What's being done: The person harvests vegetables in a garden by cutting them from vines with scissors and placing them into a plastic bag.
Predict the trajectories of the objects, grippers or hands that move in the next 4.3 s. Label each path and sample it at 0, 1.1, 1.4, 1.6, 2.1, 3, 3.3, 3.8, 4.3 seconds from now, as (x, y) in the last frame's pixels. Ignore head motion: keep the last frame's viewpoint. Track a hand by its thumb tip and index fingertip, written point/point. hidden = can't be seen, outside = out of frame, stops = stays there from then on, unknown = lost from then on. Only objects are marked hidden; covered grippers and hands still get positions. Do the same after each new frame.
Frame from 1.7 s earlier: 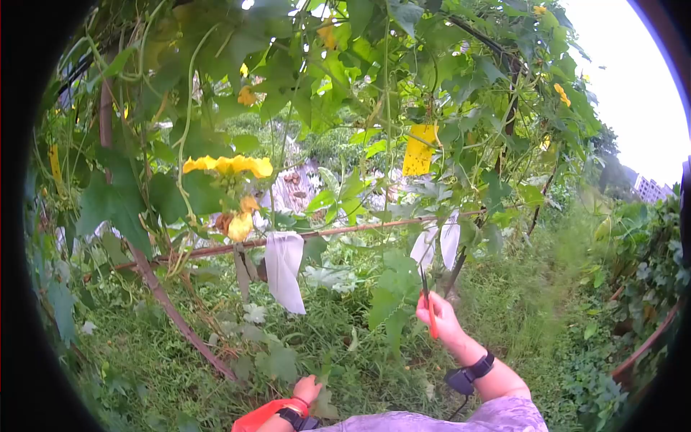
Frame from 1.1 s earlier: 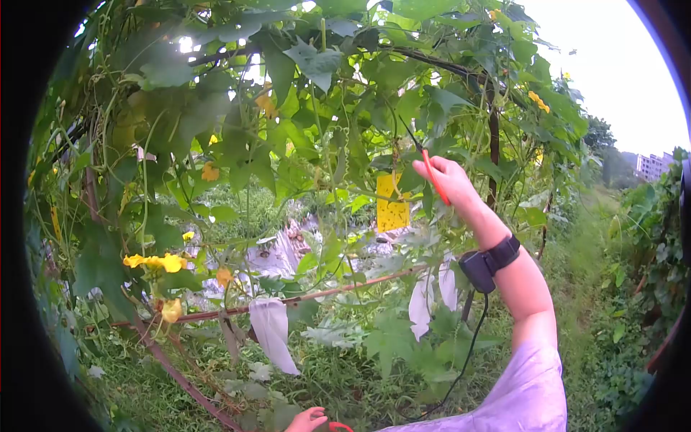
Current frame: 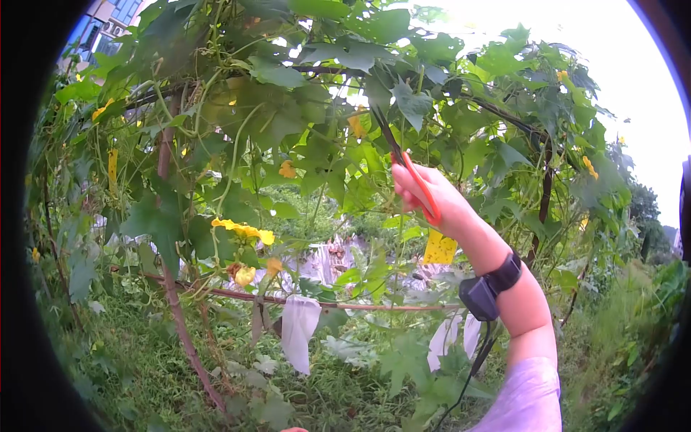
orange-handled scissors: (406, 164) (346, 214) (346, 195) (345, 185) (350, 176) hidden hidden (367, 201) (351, 353)
broad green leaf: hidden hidden hidden hidden hidden hidden hidden (338, 205) (314, 368)
left hand: outside/(308, 431) (244, 404)/(245, 397) (251, 411)/(252, 405) (244, 415)/(245, 408) (242, 423)/(243, 417) outside outside outside outside/(274, 430)
right hand: (387, 172)/(399, 189) (338, 208)/(341, 228) (338, 197)/(354, 213) (336, 188)/(352, 200) (340, 187)/(350, 188) (322, 155)/(332, 147) (318, 156)/(324, 148) (360, 201)/(360, 191) (344, 353)/(343, 348)

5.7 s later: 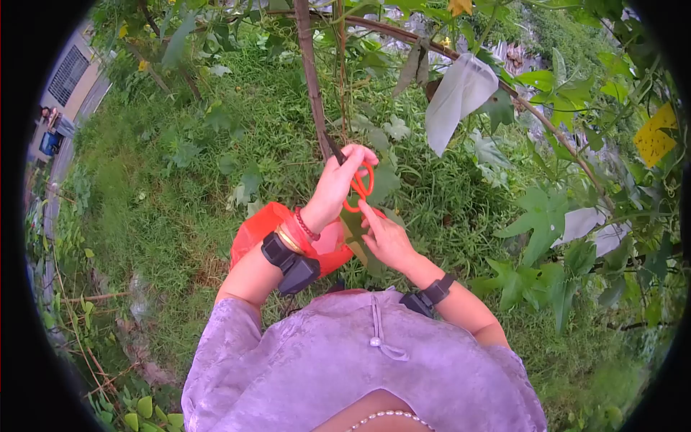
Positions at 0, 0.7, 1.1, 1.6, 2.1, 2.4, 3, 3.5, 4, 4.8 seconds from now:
orange-handled scissors: (352, 175) (356, 171) (433, 218) (390, 229) (393, 208) (407, 211) (431, 195) (478, 160) (546, 69) (530, 105)
red plastic bag: (286, 240) (322, 247) (310, 244) (314, 270) (373, 250) (383, 251) (407, 269) (428, 256) (488, 224) (514, 213)
white mesh bag: hidden (347, 238) (359, 252) (371, 264) (493, 182) (488, 199) (507, 210) (512, 196) (577, 121) (565, 158)
broad green leaf: (362, 225) (445, 219) hidden hidden hidden hidden hidden hidden hidden hidden
left hand: (357, 149)/(371, 157) (360, 151)/(373, 159) (459, 193)/(465, 209) (415, 201)/(425, 214) (433, 178)/(444, 174) (454, 184)/(457, 181) (476, 181)/(466, 181) (533, 127)/(524, 133) (587, 32)/(575, 36) (558, 80)/(551, 84)
right hand: (362, 248)/(365, 204) (481, 235)/(483, 223) (350, 246)/(341, 235) (380, 250)/(372, 236) (534, 206)/(531, 192) (528, 207)/(528, 208) (551, 239)/(548, 241) (538, 149)/(529, 144) (623, 133)/(609, 120) (621, 185)/(618, 173)

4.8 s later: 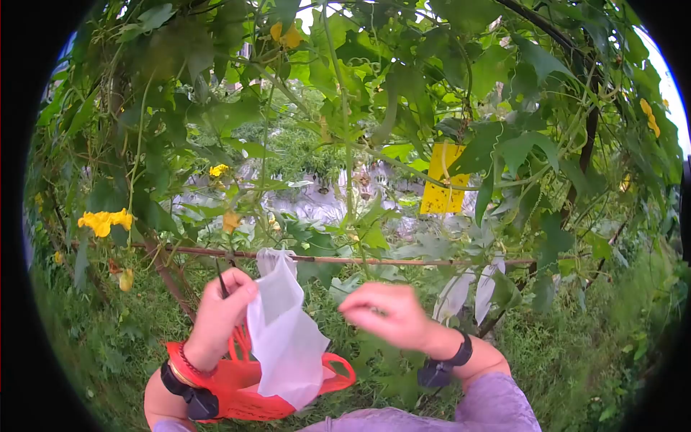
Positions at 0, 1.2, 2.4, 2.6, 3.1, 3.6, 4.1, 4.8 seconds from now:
orange-handled scissors: (234, 324) (260, 309) (310, 328) (328, 332) (404, 254) (418, 180) (414, 151) (375, 286)
red plastic bag: (248, 389) (273, 358) (312, 373) (319, 370) (302, 373) (277, 391) (280, 394) (234, 385)
white mesh bag: (285, 335) (286, 276) (305, 288) (319, 291) (280, 316) (270, 337) (272, 349) (315, 361)
left hand: (253, 288)/(250, 294) (270, 273)/(266, 281) (266, 281)/(270, 286) (282, 280)/(281, 284) (241, 292)/(242, 299) (234, 313)/(239, 322) (235, 326)/(236, 334) (310, 338)/(305, 310)
right hand: (350, 317)/(346, 309) (283, 322)/(278, 300) (328, 342)/(322, 331) (351, 342)/(340, 336) (410, 272)/(406, 261) (422, 178)/(414, 183) (415, 144)/(411, 153) (358, 292)/(376, 251)

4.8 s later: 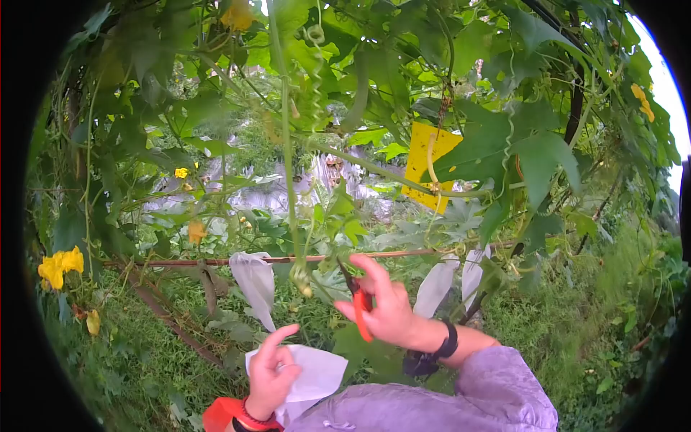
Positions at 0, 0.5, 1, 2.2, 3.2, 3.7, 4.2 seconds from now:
orange-handled scissors: (357, 297) (291, 340) (287, 368) (365, 378) (457, 333) (454, 316) (484, 255)
red plastic bag: (225, 415) (320, 389) (308, 409) (288, 394) (433, 370) (444, 357) (454, 366)
white mesh bag: (302, 380) (306, 373) (297, 398) (348, 396) (448, 361) (458, 345) (437, 353)
leafy vine shoot: hidden hidden hidden (517, 336) (517, 336) (517, 336) (481, 317)
left hand: (293, 357)/(284, 326) (263, 327)/(276, 336) (263, 355)/(273, 363) (360, 361)/(361, 370) (457, 316)/(456, 325) (457, 296)/(457, 302) (432, 314)/(433, 314)
right hand: (339, 303)/(354, 258) (380, 191)/(372, 185) (382, 107)/(385, 109) (421, 406)/(411, 397) (476, 343)/(466, 336) (463, 316)/(456, 314) (495, 247)/(476, 260)

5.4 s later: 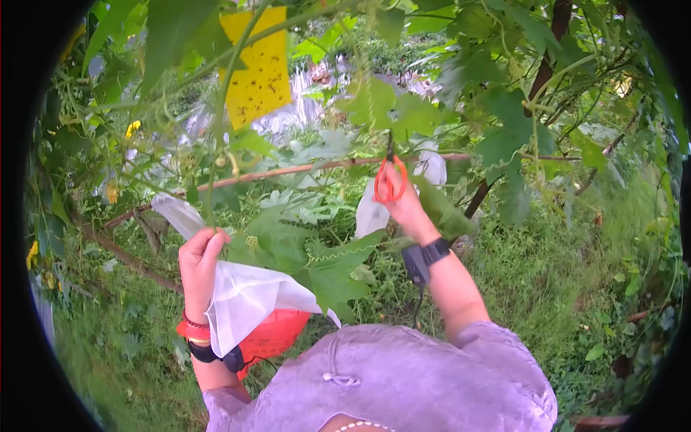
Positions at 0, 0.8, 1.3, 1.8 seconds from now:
orange-handled scissors: (390, 167) (475, 310) (377, 313) (356, 285)
red plastic bag: (268, 335) (243, 323) (229, 362) (227, 366)
white mesh bag: (254, 302) (268, 335) (270, 364) (265, 352)
leafy vine shoot: (318, 265) (350, 294) stops
left hand: (219, 238)/(224, 241) (275, 294)/(279, 287) (270, 335)/(270, 334) (264, 320)/(265, 317)
right hand: (389, 170)/(382, 182) (470, 311)/(477, 310) (375, 337)/(377, 322) (360, 299)/(363, 292)

